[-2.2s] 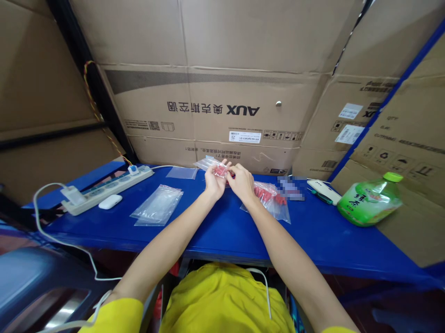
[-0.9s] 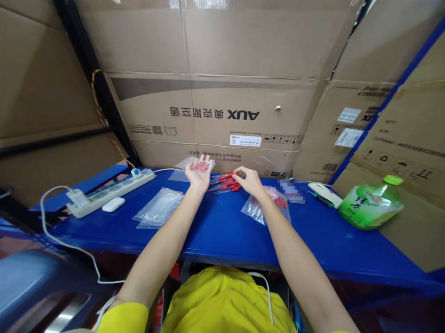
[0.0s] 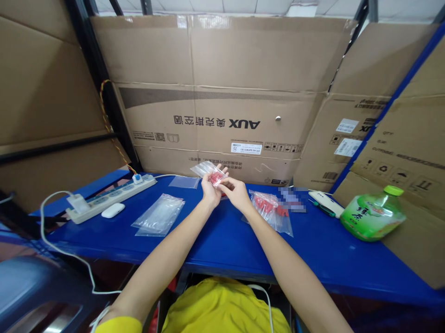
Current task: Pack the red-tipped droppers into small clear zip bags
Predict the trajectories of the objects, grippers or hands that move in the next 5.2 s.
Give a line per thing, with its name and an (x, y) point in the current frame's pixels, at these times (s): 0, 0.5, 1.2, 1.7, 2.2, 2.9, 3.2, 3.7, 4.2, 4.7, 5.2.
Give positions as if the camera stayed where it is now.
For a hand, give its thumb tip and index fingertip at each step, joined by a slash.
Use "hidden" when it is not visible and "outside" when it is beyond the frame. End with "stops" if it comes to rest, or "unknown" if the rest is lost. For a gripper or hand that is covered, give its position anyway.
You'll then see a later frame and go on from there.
clear zip bag of red droppers: (208, 172) (213, 173) (216, 174) (219, 168) (238, 176) (234, 184) stops
left hand: (213, 172)/(219, 164) (217, 173)/(222, 165) (216, 173)/(222, 162) (214, 172)/(226, 158) (215, 162)/(220, 165) (230, 168)/(228, 171) (232, 171)/(230, 174) (233, 171)/(233, 174) (234, 173)/(233, 176) (230, 169)/(229, 173) (229, 169)/(228, 174)
right hand: (218, 186)/(218, 186) (221, 184)/(224, 186) (229, 180)/(230, 178) (229, 182)/(225, 182) (247, 168)/(248, 172) (236, 172)/(237, 171) (233, 174)/(234, 176) stops

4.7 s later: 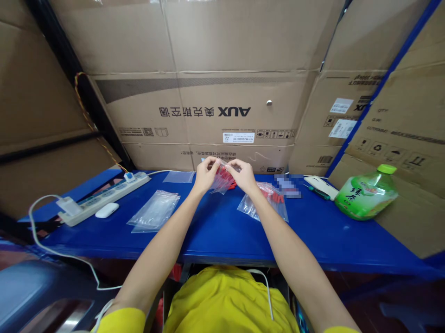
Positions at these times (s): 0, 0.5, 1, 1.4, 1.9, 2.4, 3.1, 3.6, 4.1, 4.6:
clear zip bag of red droppers: (222, 178) (220, 177) (217, 177) (215, 179) (212, 178) (209, 181) (275, 214) (278, 207) stops
small clear zip bag: (154, 209) (154, 209) (154, 209) (154, 209) (154, 209) (154, 209) (154, 209) (161, 209) (178, 194) (193, 181)
left hand: (222, 160)/(221, 164) (221, 161)/(220, 165) (223, 163)/(221, 164) (225, 165)/(223, 165) (225, 164)/(224, 166) (226, 162)/(224, 168) (222, 169)/(223, 175) (166, 198)/(163, 191) (180, 193)/(181, 179) (199, 177)/(201, 170)
right hand: (226, 166)/(227, 169) (226, 164)/(228, 168) (226, 164)/(227, 166) (227, 163)/(229, 165) (228, 162)/(228, 167) (233, 164)/(235, 167) (279, 195)/(283, 192) (240, 175)/(239, 173) (236, 188)/(231, 189) (228, 182)/(225, 181)

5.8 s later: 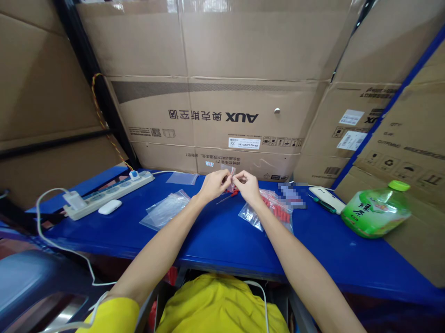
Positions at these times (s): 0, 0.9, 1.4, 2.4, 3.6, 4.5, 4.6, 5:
small clear zip bag: (229, 179) (234, 174) (217, 169) (211, 173) (213, 172) (215, 174) (212, 173) (202, 174)
left hand: (231, 177)/(228, 183) (228, 171)/(225, 187) (221, 164)/(231, 165) (211, 165)/(216, 167) (212, 166)/(220, 166) (219, 171)/(221, 168) (214, 170)/(217, 168) (205, 169)/(208, 165)
right hand: (232, 178)/(234, 180) (244, 175)/(244, 175) (227, 180)/(232, 178) (234, 182)/(230, 181) (225, 187)/(222, 187) (231, 181)/(232, 184) (235, 181)/(235, 182) (241, 194)/(237, 191)

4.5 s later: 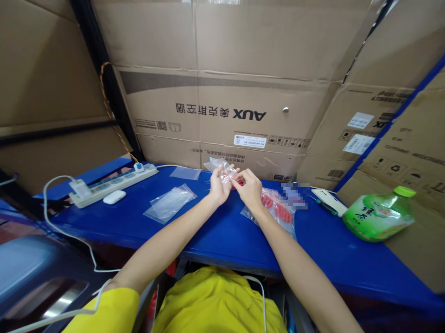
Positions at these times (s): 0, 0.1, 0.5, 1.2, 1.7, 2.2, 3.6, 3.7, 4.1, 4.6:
small clear zip bag: (221, 169) (218, 169) (208, 168) (196, 165) (217, 169) (221, 170) (211, 166) (215, 167) (222, 169) (221, 169)
red-tipped dropper: hidden hidden (235, 183) (231, 174) (223, 176) (226, 176) hidden hidden hidden hidden
left hand: (223, 167)/(226, 165) (218, 166)/(222, 164) (209, 165)/(213, 161) (193, 161)/(199, 158) (221, 169)/(220, 163) (228, 172)/(231, 164) (212, 165)/(212, 160) (218, 167)/(218, 162) (227, 173)/(227, 166) (226, 173)/(229, 166)
right hand: (235, 178)/(236, 181) (238, 178)/(239, 179) (243, 191)/(239, 189) (239, 177)/(236, 175) (228, 182)/(223, 181) (231, 180)/(229, 180) (237, 176)/(235, 176) (236, 177)/(234, 177) stops

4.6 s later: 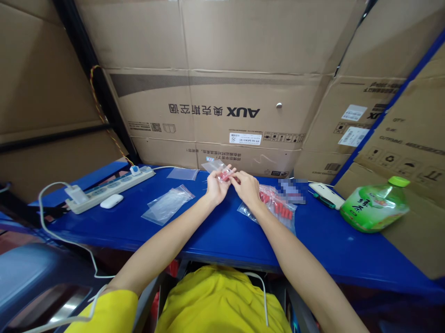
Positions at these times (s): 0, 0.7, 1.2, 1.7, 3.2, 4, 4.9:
small clear zip bag: (218, 168) (202, 167) (197, 166) (205, 166) (202, 166) (210, 166) (220, 168)
red-tipped dropper: hidden (231, 181) (231, 176) (219, 176) hidden hidden hidden
red-tipped dropper: hidden hidden hidden hidden (233, 185) (225, 172) (227, 174)
left hand: (223, 172)/(225, 165) (207, 166)/(208, 160) (200, 163)/(201, 158) (208, 164)/(212, 159) (203, 164)/(206, 160) (215, 166)/(216, 163) (226, 172)/(233, 165)
right hand: (231, 177)/(230, 178) (238, 187)/(235, 181) (238, 178)/(236, 176) (225, 179)/(223, 177) (241, 186)/(240, 186) (233, 176)/(231, 175) (236, 174)/(237, 173)

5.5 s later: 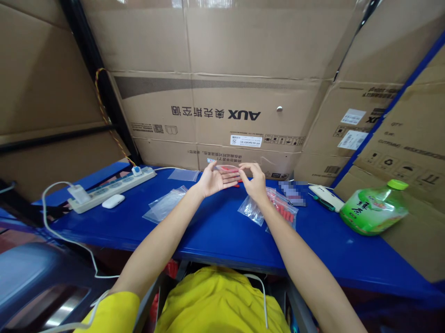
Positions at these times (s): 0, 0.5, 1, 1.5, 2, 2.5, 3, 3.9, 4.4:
small clear zip bag: (227, 170) (240, 181) (239, 181) (233, 185) (233, 184) (233, 185) (231, 185) (231, 184) (229, 181)
left hand: (219, 161)/(233, 166) (227, 159)/(231, 165) (232, 165)/(230, 169) (236, 167)/(233, 174) (234, 167)/(232, 171) (238, 170)/(236, 174) (237, 168)/(234, 171) (236, 170)/(234, 172) (234, 166)/(233, 169)
right hand: (241, 170)/(239, 172) (251, 164)/(252, 165) (247, 165)/(248, 163) (234, 173)/(235, 174) (235, 172)/(237, 173) (236, 170)/(237, 174) (237, 170)/(237, 175) (237, 172)/(238, 174) (239, 169)/(239, 172)

